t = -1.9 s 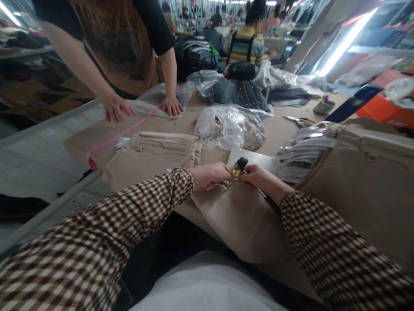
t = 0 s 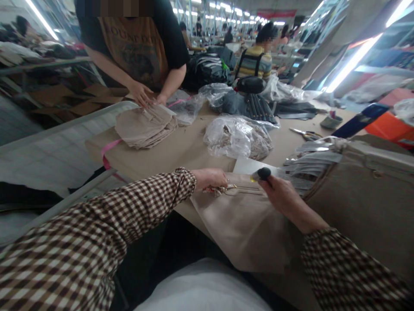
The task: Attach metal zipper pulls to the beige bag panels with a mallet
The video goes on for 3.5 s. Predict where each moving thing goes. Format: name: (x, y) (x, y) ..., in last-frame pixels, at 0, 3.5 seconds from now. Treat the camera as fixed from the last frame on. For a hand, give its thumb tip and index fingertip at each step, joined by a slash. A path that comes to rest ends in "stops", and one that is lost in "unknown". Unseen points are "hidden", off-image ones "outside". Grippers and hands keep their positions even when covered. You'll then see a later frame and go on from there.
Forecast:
bunch of zipper pulls: (216, 189) (189, 183)
beige bag panel: (369, 207) (290, 268)
left hand: (227, 189)/(223, 189) (207, 171)/(202, 173)

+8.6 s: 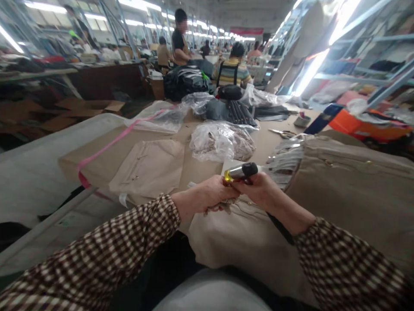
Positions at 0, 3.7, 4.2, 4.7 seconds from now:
mallet with yellow and black head: (247, 177) (340, 145) (339, 144) hidden
bunch of zipper pulls: (219, 206) hidden (188, 189) (190, 185)
beige bag panel: (243, 242) (148, 175) stops
beige bag panel: (353, 194) (350, 206) (342, 205) hidden
right hand: (232, 182)/(233, 183) (320, 153)/(327, 160) (330, 150)/(327, 157) unknown

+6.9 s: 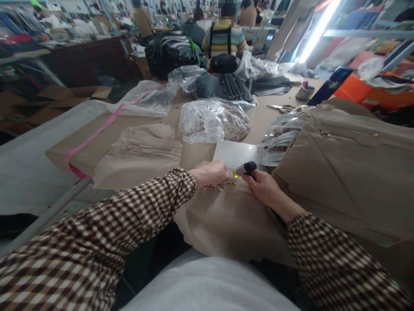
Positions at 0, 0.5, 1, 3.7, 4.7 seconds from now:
mallet with yellow and black head: (250, 172) (254, 175) hidden (284, 126) (247, 188)
bunch of zipper pulls: hidden (215, 183) (164, 184) (178, 174) (222, 181)
beige bag panel: (230, 218) (227, 215) (193, 204) (135, 162) (135, 162)
beige bag panel: (356, 177) (356, 177) (356, 177) (297, 194) (228, 221)
right hand: (243, 174)/(241, 178) (248, 179)/(250, 185) unknown

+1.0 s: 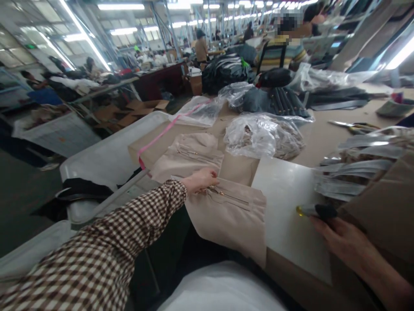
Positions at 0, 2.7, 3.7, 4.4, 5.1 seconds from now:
mallet with yellow and black head: hidden (378, 156) (305, 219) (329, 237) (299, 202)
bunch of zipper pulls: (204, 189) (223, 184) (269, 202) (265, 205) (267, 207)
beige bag panel: (230, 216) (187, 165) stops
beige bag panel: (388, 203) (410, 254) (279, 250) (280, 245) (280, 245)
left hand: (218, 183)/(217, 180) (237, 172)/(231, 174) (285, 179)/(285, 194) (288, 202)/(283, 205) (280, 200)/(279, 207)

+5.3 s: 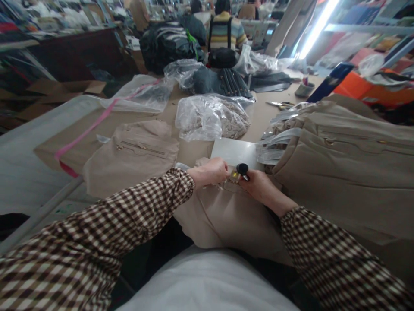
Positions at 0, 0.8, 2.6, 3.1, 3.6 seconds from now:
mallet with yellow and black head: (244, 175) (266, 174) (311, 137) (276, 137) (229, 183)
bunch of zipper pulls: (219, 184) (197, 174) (150, 167) (173, 167) (200, 175)
beige bag panel: (230, 214) (215, 209) (85, 159) stops
beige bag panel: (353, 168) (353, 168) (348, 177) (261, 212) (201, 219)
left hand: (229, 175)/(227, 181) (213, 168)/(211, 171) (174, 150)/(169, 153) (189, 147)/(188, 150) (209, 151)/(210, 158)
right hand: (238, 179)/(239, 181) (258, 179)/(259, 184) (310, 140)/(308, 146) (256, 146)/(256, 155) (203, 162)/(211, 167)

